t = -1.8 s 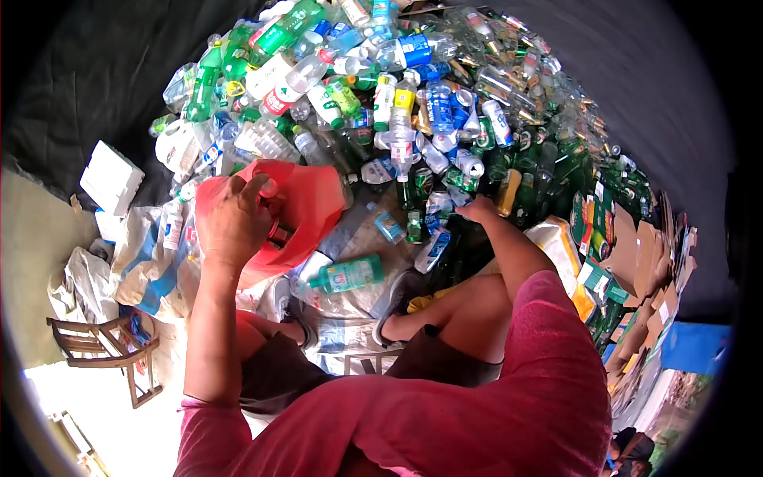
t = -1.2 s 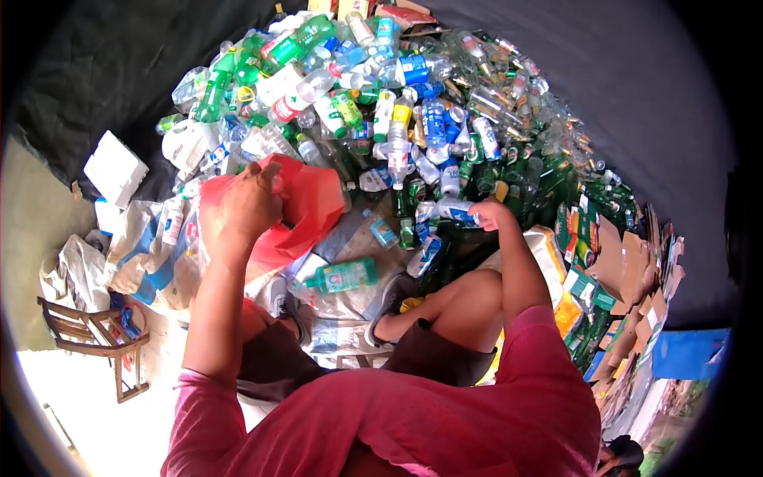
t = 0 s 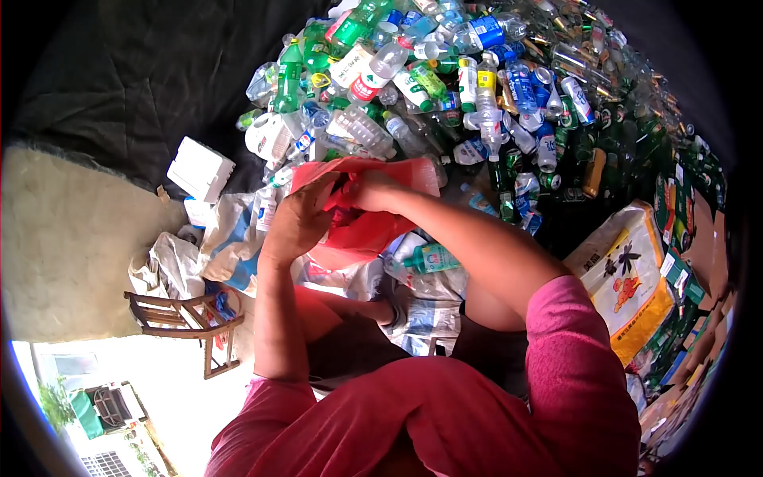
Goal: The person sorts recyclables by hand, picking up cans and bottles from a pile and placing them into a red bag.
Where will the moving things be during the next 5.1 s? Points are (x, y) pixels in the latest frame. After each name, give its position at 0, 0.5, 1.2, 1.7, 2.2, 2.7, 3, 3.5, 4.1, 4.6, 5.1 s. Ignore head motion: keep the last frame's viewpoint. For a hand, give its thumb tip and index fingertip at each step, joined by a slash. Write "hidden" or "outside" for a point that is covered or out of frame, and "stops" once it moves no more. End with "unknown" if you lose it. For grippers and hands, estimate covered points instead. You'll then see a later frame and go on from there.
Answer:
red bag: (364, 217) (344, 224) (340, 213) (341, 218) (346, 216) (374, 204) (376, 195) (377, 195) (376, 197) (374, 193) (383, 184)
left hand: (322, 209)/(337, 171) (300, 215)/(315, 176) (334, 229)/(353, 193) (328, 202)/(347, 179) (357, 194)/(351, 163) (366, 197)/(361, 162) (364, 191)/(361, 161) (365, 187)/(365, 161) (360, 179)/(358, 177) (364, 178)/(358, 180) (369, 173)/(358, 174)
right hand: (338, 198)/(341, 188) (338, 186)/(351, 176) (324, 189)/(327, 184) (339, 182)/(340, 174) (403, 231)/(401, 228) (608, 122)/(597, 105) (564, 173)/(562, 172) (556, 177)/(555, 176) (556, 179)/(554, 177) (546, 172)/(545, 169) (524, 213)/(536, 207)

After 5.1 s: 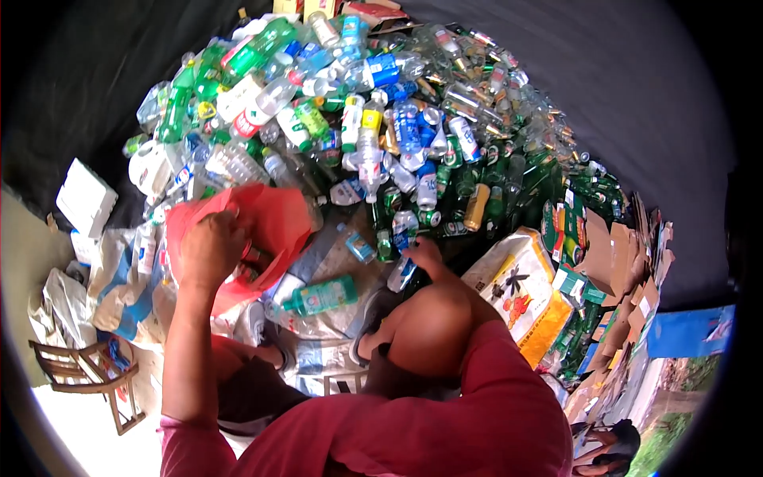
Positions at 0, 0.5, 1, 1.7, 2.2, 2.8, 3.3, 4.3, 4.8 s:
red bag: (256, 238) (257, 236) (241, 262) (199, 279) (183, 281) (181, 285) (176, 285) (225, 275) (243, 260)
crushed blue and white can: (403, 272) (399, 274) (414, 251) hidden hidden hidden hidden hidden hidden
left hand: (241, 228)/(231, 228) (245, 233)/(237, 233) (237, 234)/(236, 227) (243, 240)/(234, 230) (227, 240)/(224, 237) (226, 260)/(223, 251) (221, 260)/(220, 251) (230, 233)/(230, 218) (244, 223)/(240, 210)
right hand: (403, 251)/(416, 243) (401, 253)/(415, 249) (434, 237)/(440, 236) (246, 234)/(251, 223) (220, 235)/(228, 221) (214, 244)/(220, 232) (215, 254)/(219, 243) (365, 222)/(361, 216) (392, 201)/(386, 194)

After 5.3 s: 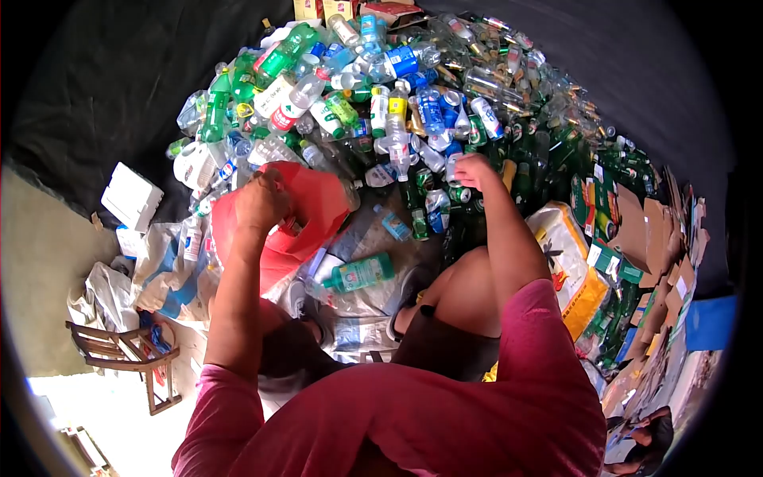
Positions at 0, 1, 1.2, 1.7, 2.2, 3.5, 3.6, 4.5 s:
red bag: (292, 221) (289, 195) (292, 192) (294, 200) (285, 220) (223, 239) (218, 251) (207, 262)
crushed blue and white can: (383, 145) (383, 145) (385, 144) (394, 158) (388, 161) hidden hidden hidden
clear plastic bottle: (399, 150) (399, 150) (399, 150) (377, 192) (355, 230) stops
left hand: (280, 188)/(278, 182) (275, 185)/(275, 179) (275, 185)/(278, 177) (274, 189)/(279, 178) (277, 203)/(274, 190) (257, 241)/(261, 216) (247, 231)/(249, 206) (266, 234)/(267, 214)
right hand: (453, 165)/(454, 161) (411, 137)/(421, 141) (408, 141)/(414, 144) (407, 155)/(412, 153) (400, 154)/(405, 147) (258, 231)/(253, 218) (266, 221)/(259, 209) (279, 214)/(282, 204)

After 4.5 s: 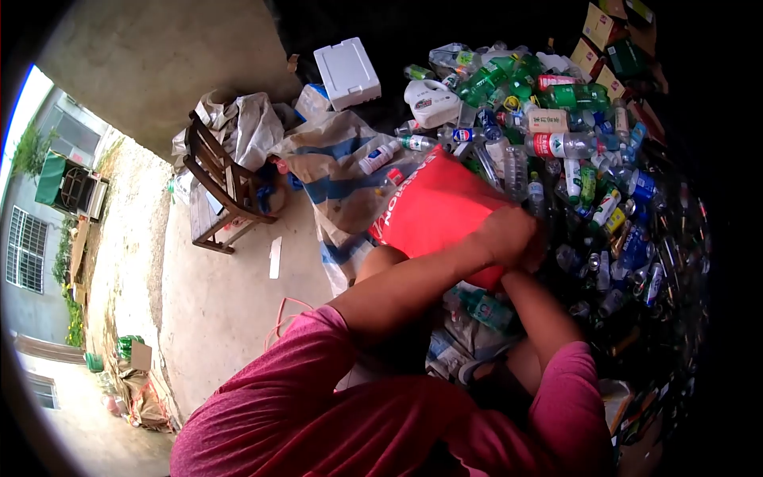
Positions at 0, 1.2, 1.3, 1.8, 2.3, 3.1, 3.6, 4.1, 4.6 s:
red bag: (441, 212) (448, 215) (448, 213) (432, 218) (440, 224) (490, 259) (503, 258) (528, 243) (532, 244)
left hand: (522, 247)/(531, 232) (519, 237)/(526, 220) (518, 236)/(525, 221) (523, 260)/(526, 257) (507, 201)/(505, 200) (512, 230)/(522, 215) (517, 229)/(524, 220) (522, 219)/(539, 193) (522, 226)/(547, 211)
right hand: (502, 222)/(507, 216) (508, 223)/(510, 219) (507, 224)/(510, 219) (496, 225)/(499, 220) (495, 245)/(494, 246) (597, 290)/(597, 286) (616, 285)/(617, 281) (583, 271)/(588, 275) (575, 268)/(581, 270)

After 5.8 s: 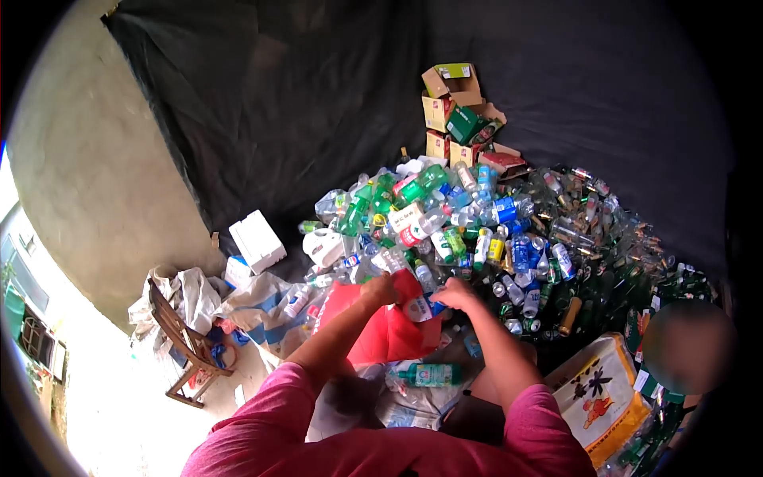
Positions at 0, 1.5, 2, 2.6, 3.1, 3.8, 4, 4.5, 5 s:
red bag: (381, 324) (372, 314) (391, 305) (406, 305) (407, 298) (401, 296) (379, 303) (347, 315) (343, 318)
blue and white can: (532, 302) (532, 302) (532, 302) (532, 302) (532, 302) (536, 294) (518, 292) (435, 300) hidden
left hand: (398, 295)/(387, 276) (379, 284)/(381, 276) (381, 266)/(382, 262) (420, 293)/(416, 266) (411, 294)/(409, 269) (404, 285)/(402, 258) (409, 293)/(398, 261) (407, 289)/(406, 280) (407, 291)/(405, 287)
right hand: (432, 299)/(446, 298) (382, 303)/(379, 295) (429, 296)/(429, 293) (517, 269)/(517, 266) (535, 306)/(544, 305) (533, 301)/(546, 300) (521, 297)/(525, 297) (434, 295)/(436, 290) (403, 292)/(403, 287)

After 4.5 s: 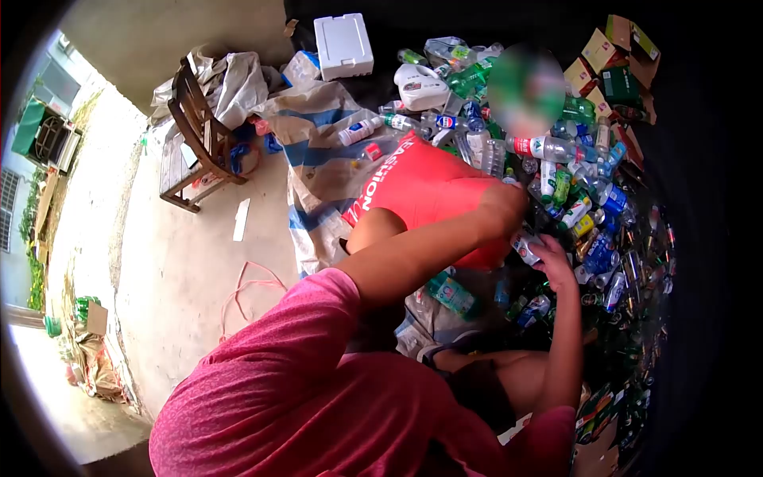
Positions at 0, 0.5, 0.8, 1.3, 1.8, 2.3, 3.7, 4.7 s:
red bag: (429, 197) (417, 192) (409, 188) (414, 186) (439, 183) (457, 193) (477, 229) (494, 229)
left hand: (515, 219)/(519, 206) (509, 215)/(508, 208) (511, 207)/(506, 200) (510, 201)/(505, 195) (505, 213)/(504, 199) (507, 204)/(502, 195) (505, 198)/(512, 181) (509, 163)/(509, 159)
right hand: (533, 245)/(533, 236) (497, 206)/(496, 199) (498, 203)/(496, 197) (494, 199)/(490, 192) (484, 197)/(478, 191) (491, 194)/(488, 189) (476, 184)/(475, 175) (589, 305)/(590, 302)

